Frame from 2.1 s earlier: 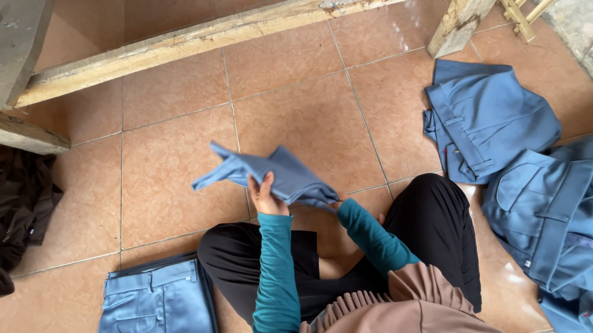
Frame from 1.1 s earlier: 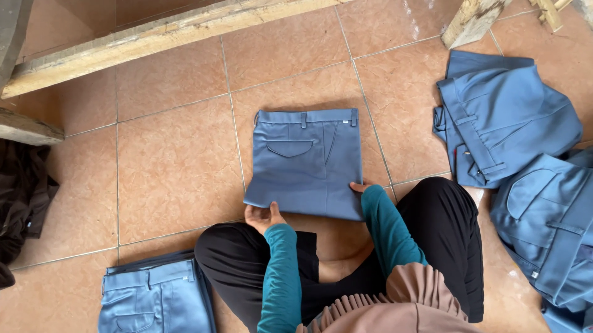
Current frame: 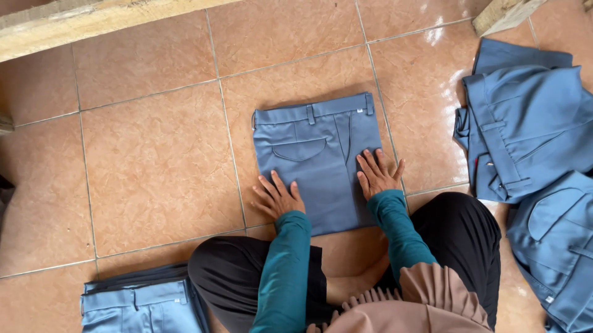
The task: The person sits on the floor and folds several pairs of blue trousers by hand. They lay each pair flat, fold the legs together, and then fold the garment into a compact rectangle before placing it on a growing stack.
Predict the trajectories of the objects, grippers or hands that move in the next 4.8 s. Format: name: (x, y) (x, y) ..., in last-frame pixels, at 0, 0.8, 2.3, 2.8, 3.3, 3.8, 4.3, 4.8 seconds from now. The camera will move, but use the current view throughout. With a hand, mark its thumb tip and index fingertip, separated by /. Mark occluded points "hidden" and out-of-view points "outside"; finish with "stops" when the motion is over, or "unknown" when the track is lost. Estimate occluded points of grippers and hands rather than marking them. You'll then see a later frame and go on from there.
blue trousers: (320, 165) (322, 168) (326, 168) (334, 165) (332, 166) (236, 166) (138, 332) (178, 324)
left hand: (295, 182)/(274, 171) (308, 148)/(296, 129) (287, 176)/(261, 169) (294, 168)/(279, 172) (290, 166)/(276, 168) (168, 187)/(156, 184) outside outside
right hand: (359, 174)/(359, 156) (322, 147)/(328, 125) (365, 162)/(385, 141) (367, 156)/(379, 148) (354, 153)/(370, 141) (254, 178)/(269, 155) outside/(158, 318) outside/(211, 323)

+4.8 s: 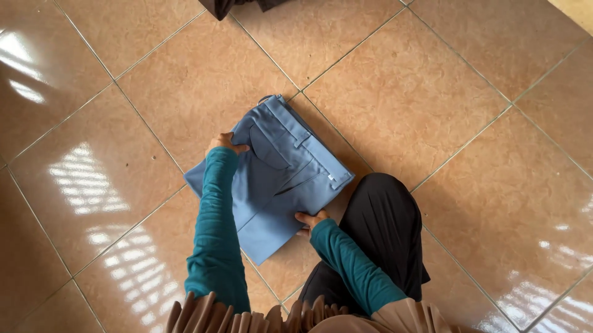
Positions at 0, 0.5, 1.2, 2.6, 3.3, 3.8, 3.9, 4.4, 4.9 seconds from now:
blue trousers: (269, 178) (264, 172) (392, 183) stops
left hand: (250, 150)/(234, 136) (288, 151)/(274, 129) (319, 167)/(306, 150) (411, 180)/(403, 157) (554, 327)/(563, 307) outside outside outside outside
right hand: (294, 215)/(305, 208) (323, 188)/(328, 203) (322, 167)/(323, 148) (411, 181)/(423, 162) (552, 331)/(569, 330) outside outside outside outside

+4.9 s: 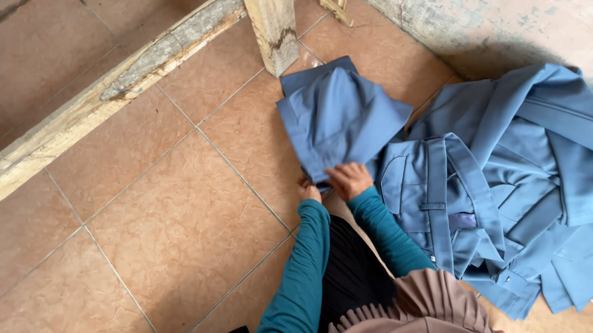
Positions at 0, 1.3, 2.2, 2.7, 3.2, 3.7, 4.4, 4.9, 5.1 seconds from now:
blue trousers: (340, 120) (239, 198) (234, 196) (234, 201) (223, 215) (189, 257) (167, 270) (154, 278) (153, 281)
left hand: (316, 176)/(311, 170) (146, 319)/(136, 329) (196, 277)/(193, 276) (204, 288)/(192, 280) (191, 292)/(174, 281) (184, 288)/(176, 277) (176, 295)/(150, 285) (208, 264)/(185, 255) (213, 266)/(194, 258)
right hand: (327, 178)/(326, 170) (204, 288)/(184, 292) (245, 217)/(241, 215) (263, 244)/(254, 234) (228, 280)/(209, 266) (215, 269)/(198, 269) (277, 200)/(286, 176) (233, 242)/(227, 235) (209, 276)/(188, 258)

